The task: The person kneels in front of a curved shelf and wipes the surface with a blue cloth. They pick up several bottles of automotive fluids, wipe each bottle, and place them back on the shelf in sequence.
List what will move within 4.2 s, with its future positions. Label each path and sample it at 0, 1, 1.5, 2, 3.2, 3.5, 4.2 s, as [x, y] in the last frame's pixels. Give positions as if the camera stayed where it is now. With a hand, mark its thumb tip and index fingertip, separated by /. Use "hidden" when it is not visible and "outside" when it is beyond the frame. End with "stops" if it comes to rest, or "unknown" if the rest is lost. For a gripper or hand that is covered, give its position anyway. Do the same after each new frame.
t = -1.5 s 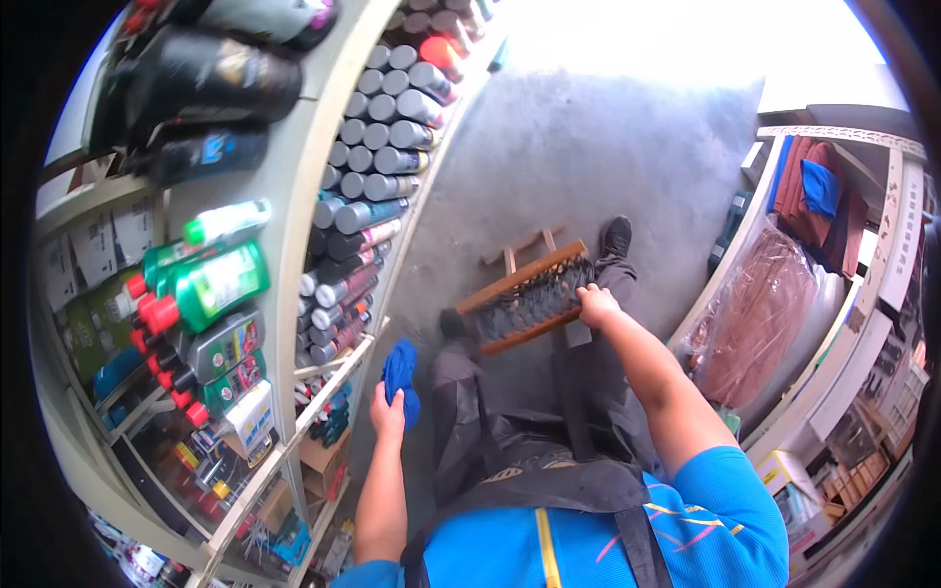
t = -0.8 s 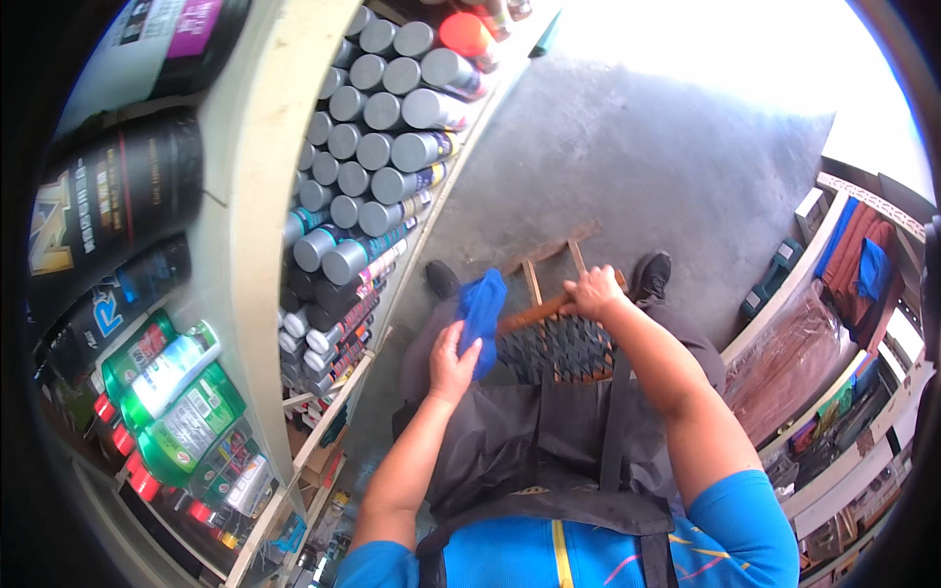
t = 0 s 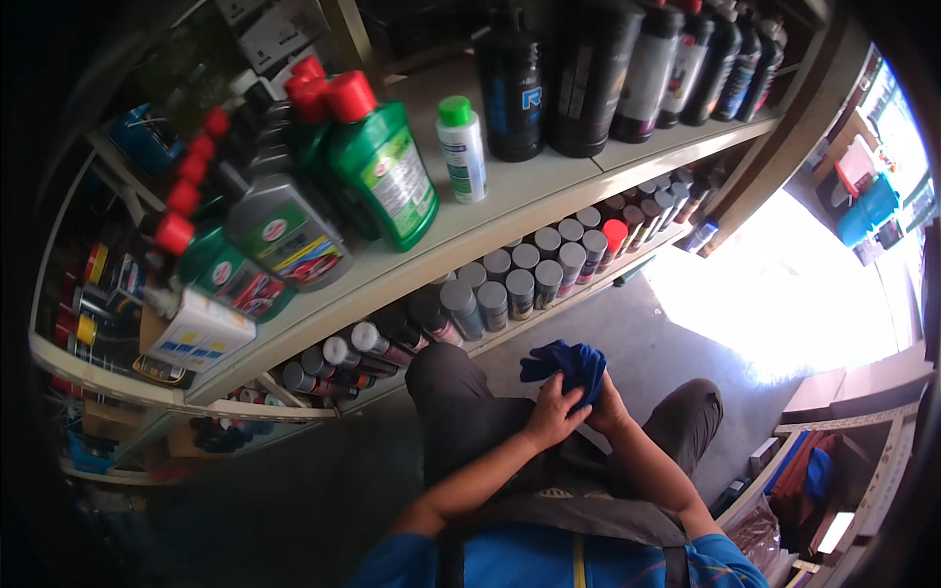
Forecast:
blue cloth: [568, 367] [584, 367] [606, 362] [586, 374] [593, 344] [582, 355] [584, 356]
small white bottle with green cap: [462, 151] [462, 151] [485, 182] [488, 322] [534, 380] [525, 377] [534, 370]
left hand: [589, 410]/[584, 386] [484, 275]/[451, 224] [496, 197]/[478, 171] [461, 327]/[502, 296] [495, 362]/[553, 366] [490, 364]/[538, 364] [520, 366]/[539, 361]
right hand: [603, 365]/[573, 360] [628, 314]/[570, 308] [615, 338]/[580, 322] [615, 341]/[573, 322] [546, 333]/[530, 307] [544, 328]/[539, 314] [566, 305]/[539, 308]

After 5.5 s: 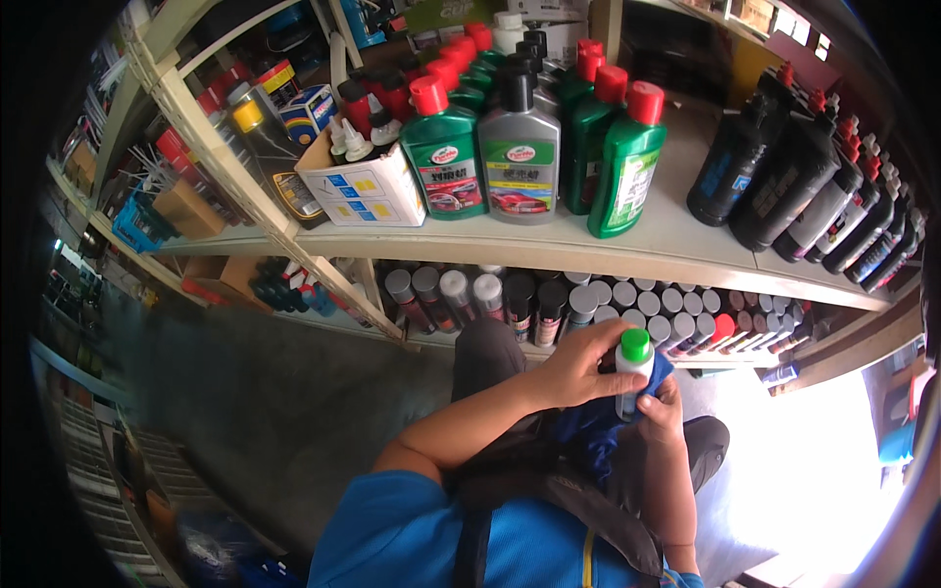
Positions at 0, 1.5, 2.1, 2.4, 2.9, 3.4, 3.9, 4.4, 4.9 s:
blue cloth: [606, 412] [619, 416] [642, 390] [709, 278] [705, 292] [724, 356] [749, 336] [695, 360] [706, 371]
small white bottle with green cap: [632, 370] [372, 159] stops
black bottle with blue logo: [731, 159] [731, 159] [731, 159] [731, 159] [731, 159] [726, 159] [683, 397] [666, 380] [658, 409]
left hand: [638, 386]/[640, 343] [381, 147]/[371, 138] [365, 146]/[353, 131] [413, 171]/[398, 140] [658, 238]/[668, 204] [741, 188]/[718, 143] [620, 435]/[702, 407] [651, 418]/[669, 349] [618, 453]/[665, 386]
right hand: [638, 400]/[631, 350] [657, 388]/[626, 384] [679, 398]/[659, 353] [773, 352]/[729, 281] [760, 260]/[733, 225] [728, 336]/[751, 300] [726, 415]/[711, 315] [688, 363]/[694, 328] [705, 394]/[698, 353]

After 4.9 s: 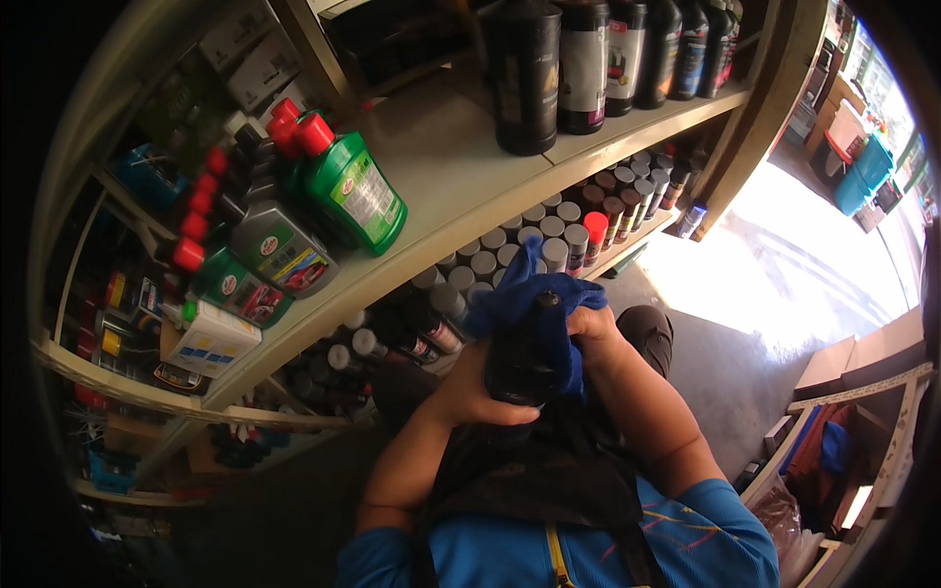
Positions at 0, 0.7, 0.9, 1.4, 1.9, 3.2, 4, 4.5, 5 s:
blue cloth: [537, 301] [542, 310] [495, 227] [461, 202] [409, 128] [443, 158] [563, 328] [574, 330] [575, 335]
black bottle with blue logo: [526, 360] [505, 365] [460, 360] [438, 378] [463, 399] [450, 425] [419, 164] [423, 137] [425, 139]
left hand: [526, 417]/[531, 331] [520, 411]/[514, 345] [499, 405]/[481, 339] [473, 421]/[451, 361] [484, 420]/[480, 386] [482, 455]/[461, 413] [447, 177]/[399, 141] [451, 153]/[384, 134] [378, 211]/[342, 210]
right hand: [549, 323]/[520, 291] [555, 254]/[529, 262] [513, 134]/[493, 133] [446, 224]/[440, 196] [380, 157]/[388, 134] [446, 143]/[452, 118] [585, 299]/[570, 302] [592, 307]/[574, 310] [590, 312]/[575, 315]

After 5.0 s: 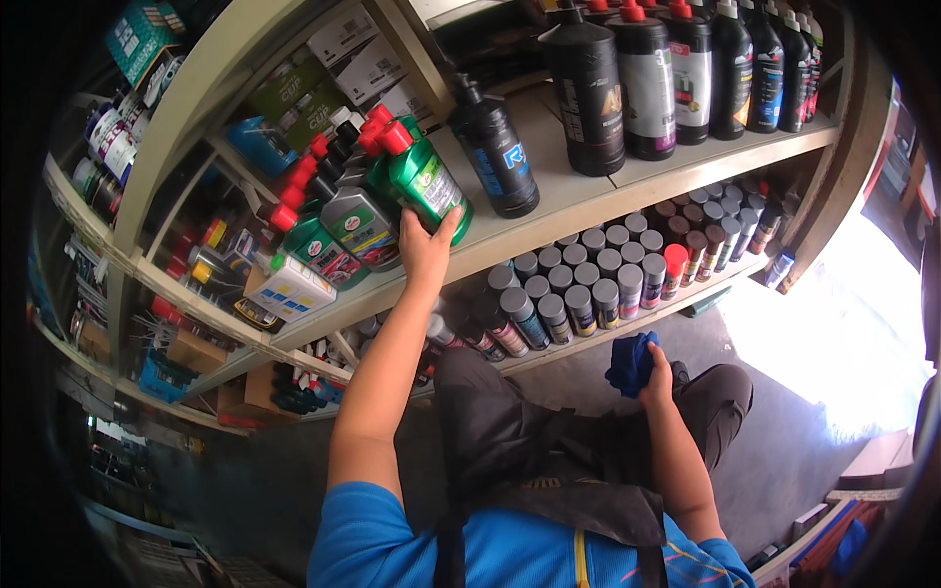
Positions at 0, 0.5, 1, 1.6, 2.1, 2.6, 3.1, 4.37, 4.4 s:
left hand: [456, 210]/[426, 204] [444, 212]/[430, 199] [465, 213]/[435, 215] [473, 220]/[429, 215] [449, 225]/[423, 215] [448, 233]/[412, 220] [456, 234]/[421, 223] [467, 274]/[442, 248] [466, 274]/[442, 248]

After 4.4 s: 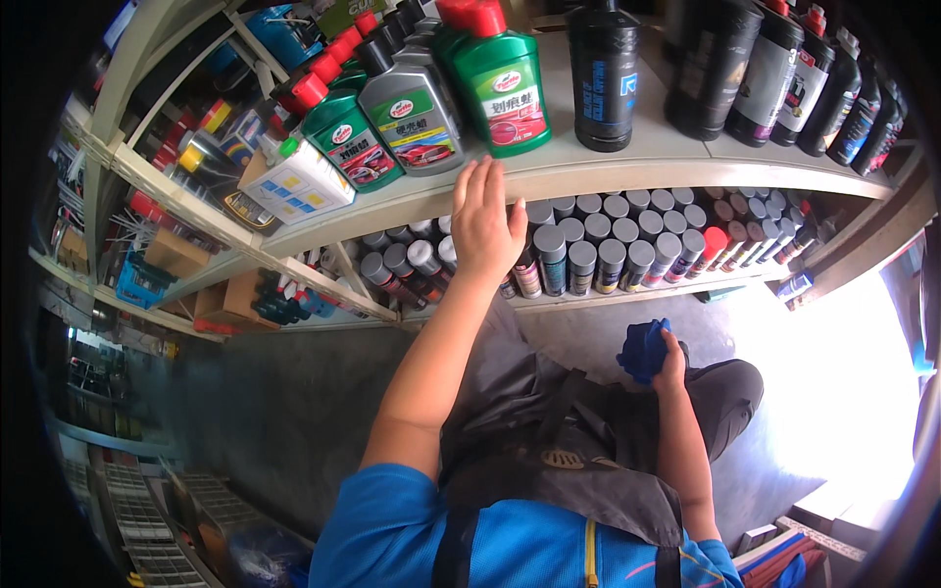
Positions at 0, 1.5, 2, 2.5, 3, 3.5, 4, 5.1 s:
green bottle with red cap: [503, 88] [503, 88] [502, 84] [504, 76] [515, 77] [536, 70] [542, 73] [530, 81]
green bottle with red cap: [454, 62] [454, 62] [457, 58] [469, 50] [487, 46] [518, 34] [519, 40] [483, 58]
left hand: [520, 200]/[500, 163] [518, 197]/[490, 159] [536, 118]/[481, 93] [545, 110]/[496, 76] [551, 119]/[514, 80] [563, 127]/[525, 99] [562, 132]/[526, 108] outside

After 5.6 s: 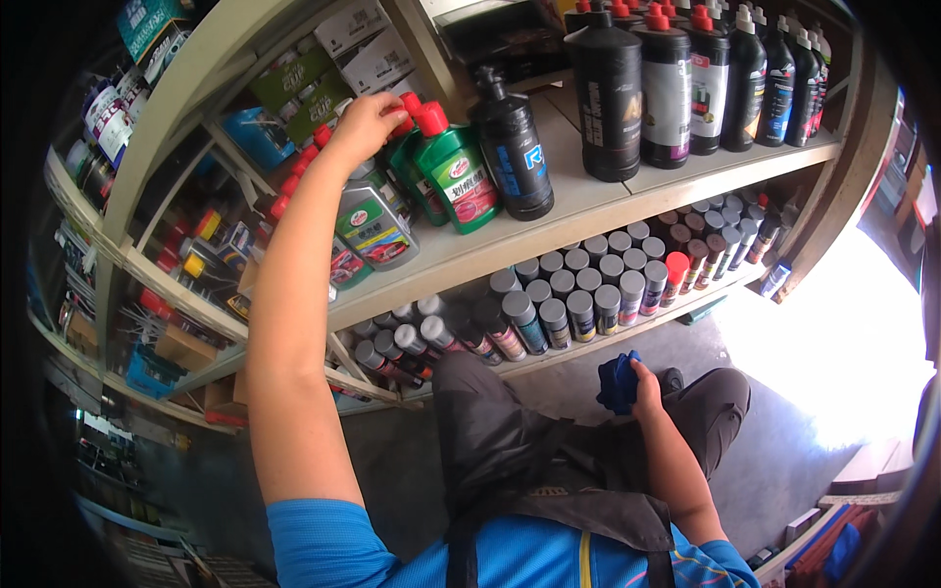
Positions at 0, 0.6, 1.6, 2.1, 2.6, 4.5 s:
blue cloth: [617, 382] [615, 382] [614, 377] [612, 380] [617, 379] [699, 320]
green bottle with red cap: [454, 173] [454, 173] [454, 173] [454, 173] [442, 190] [434, 188]
left hand: [404, 112]/[402, 107] [411, 97]/[410, 89] [376, 100]/[371, 102] [407, 80]/[394, 91] [433, 113]/[415, 118] [652, 362]/[648, 340]
right hand: [634, 360]/[619, 364] [630, 360]/[618, 364] [624, 357]/[614, 361] [626, 358]/[615, 361] [631, 358]/[618, 363] [738, 318]/[710, 299]

